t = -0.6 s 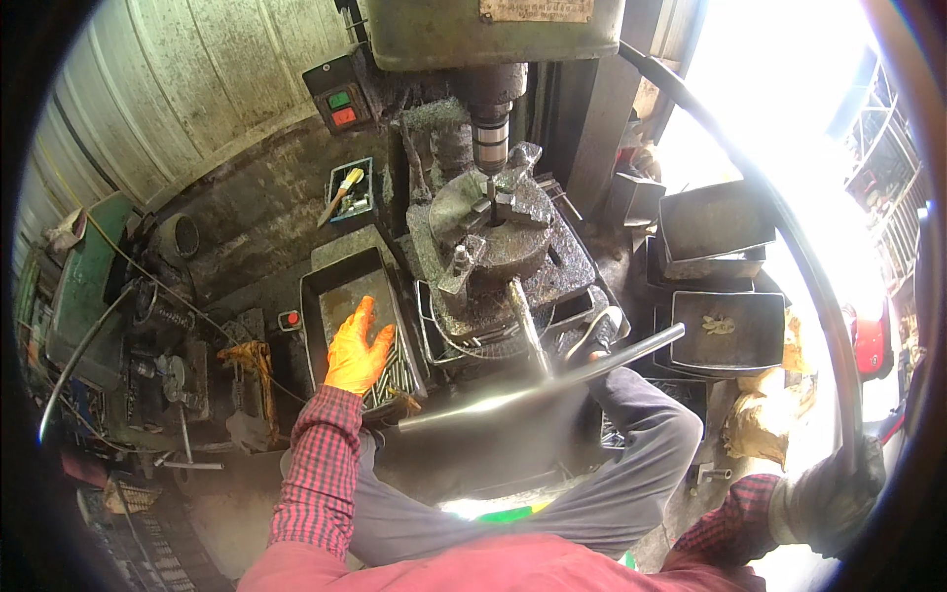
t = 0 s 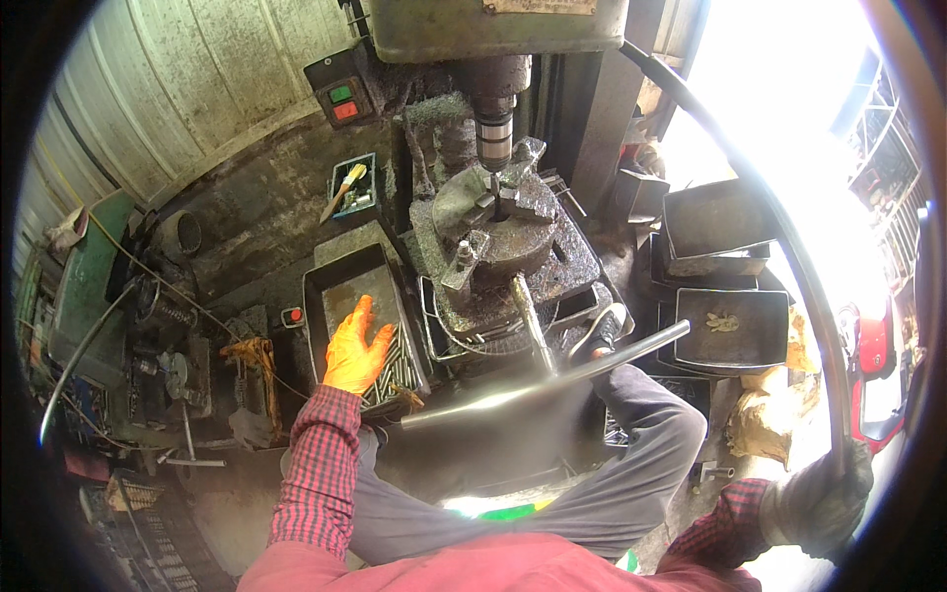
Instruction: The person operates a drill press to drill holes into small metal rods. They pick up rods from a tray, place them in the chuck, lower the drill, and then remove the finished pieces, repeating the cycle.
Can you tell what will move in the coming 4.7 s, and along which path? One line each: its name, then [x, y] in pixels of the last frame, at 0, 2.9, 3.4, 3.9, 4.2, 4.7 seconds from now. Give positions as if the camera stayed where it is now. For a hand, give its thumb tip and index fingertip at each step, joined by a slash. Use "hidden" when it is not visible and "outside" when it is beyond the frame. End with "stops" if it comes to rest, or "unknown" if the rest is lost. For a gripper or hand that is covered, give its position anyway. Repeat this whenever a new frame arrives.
long curved drill press feed lever: [774, 207] hidden hidden hidden [874, 182] [874, 182]
small metal rod: hidden hidden [345, 325] [448, 362] [443, 357] hidden
left hand: [388, 331]/[364, 297] [352, 351]/[344, 348] [351, 332]/[347, 325] [445, 363]/[446, 355] [445, 356]/[443, 349] [406, 370]/[407, 364]

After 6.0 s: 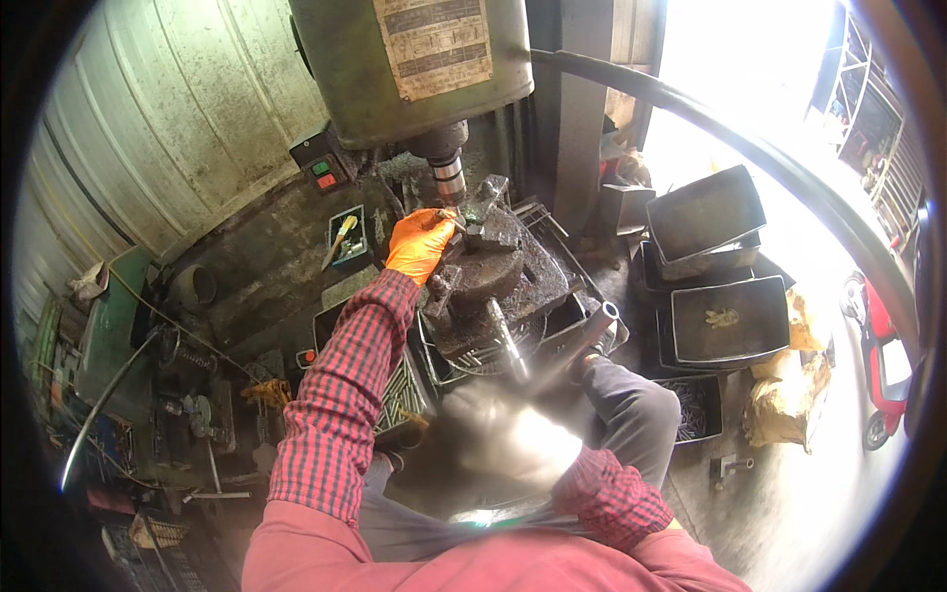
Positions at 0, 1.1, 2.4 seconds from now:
left hand: [452, 220]/[453, 217] [467, 230]/[462, 225] [336, 243]/[314, 227]
right hand: [477, 450]/[463, 396] [476, 401]/[479, 394] [596, 317]/[618, 334]

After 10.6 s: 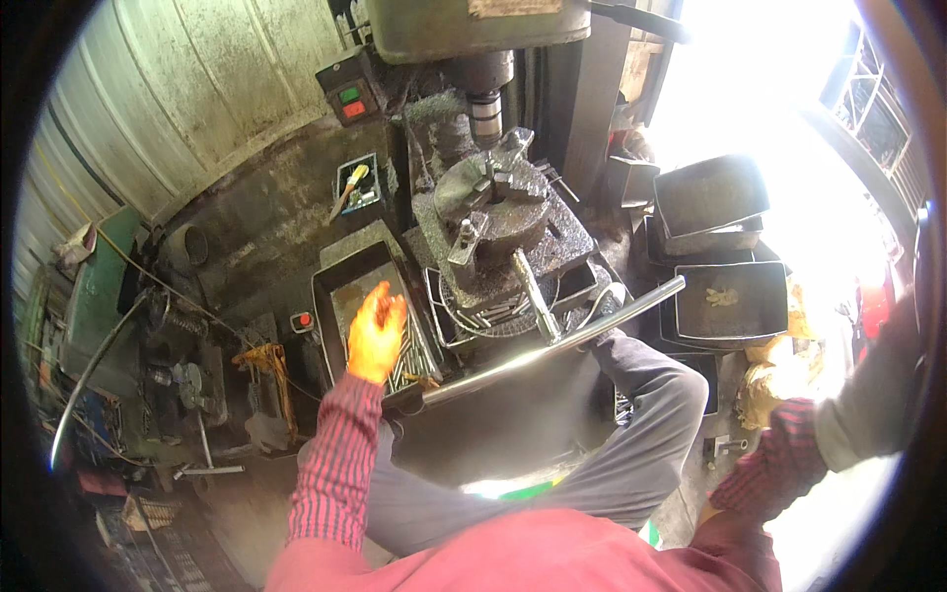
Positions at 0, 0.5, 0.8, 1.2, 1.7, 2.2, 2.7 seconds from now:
long curved drill press feed lever: [829, 130] [847, 140] stops
large steel T-handle chuck wrench: [558, 345] [553, 349] [537, 340] [545, 351] [539, 352] [545, 354] [537, 354]
small metal rod: hidden hidden hidden [491, 172] [480, 167] [430, 158] [478, 173]
left hand: [405, 304]/[389, 287] [492, 383]/[496, 366] [503, 360]/[492, 349] [495, 179]/[478, 171] [483, 169]/[474, 168] [440, 166]/[436, 154] [473, 168]/[474, 162]

